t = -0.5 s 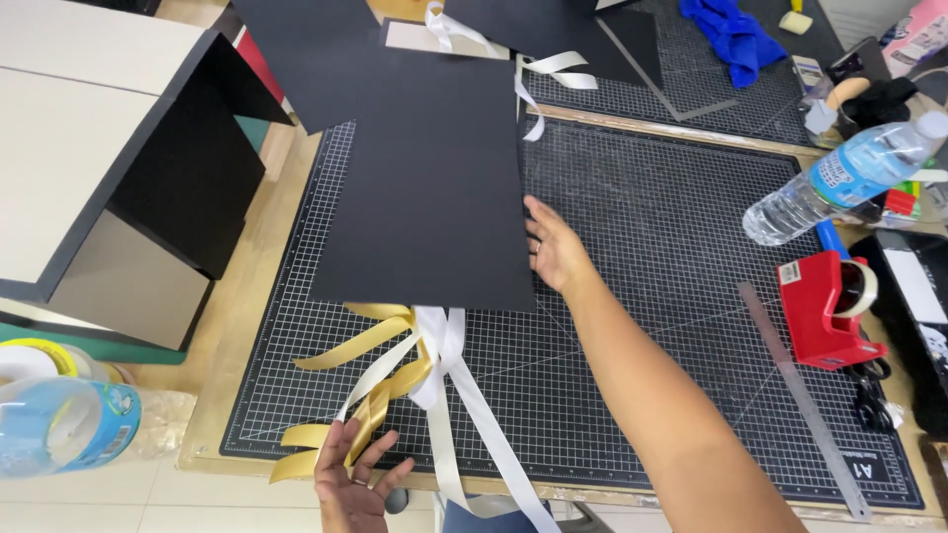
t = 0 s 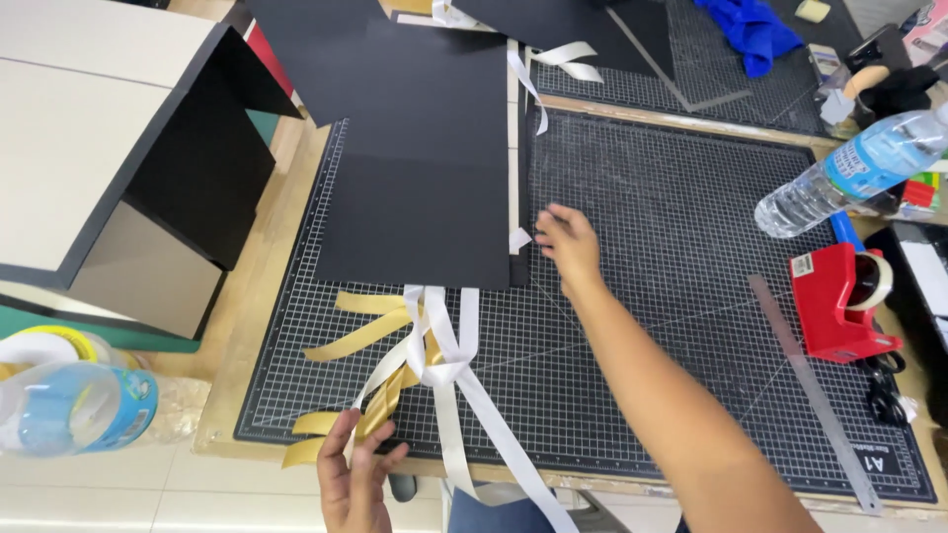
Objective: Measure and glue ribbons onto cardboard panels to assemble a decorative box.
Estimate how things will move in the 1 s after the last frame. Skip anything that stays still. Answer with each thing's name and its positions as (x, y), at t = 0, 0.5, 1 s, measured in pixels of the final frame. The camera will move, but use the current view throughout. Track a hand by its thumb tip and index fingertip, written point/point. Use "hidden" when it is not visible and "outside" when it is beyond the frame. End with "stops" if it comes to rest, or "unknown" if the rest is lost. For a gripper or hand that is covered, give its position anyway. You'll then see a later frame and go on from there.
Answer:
left hand: (354, 454)/(347, 419) (357, 440)/(360, 466) (252, 300)/(230, 295)
right hand: (544, 219)/(549, 209) (683, 396)/(676, 435) (696, 414)/(680, 435)

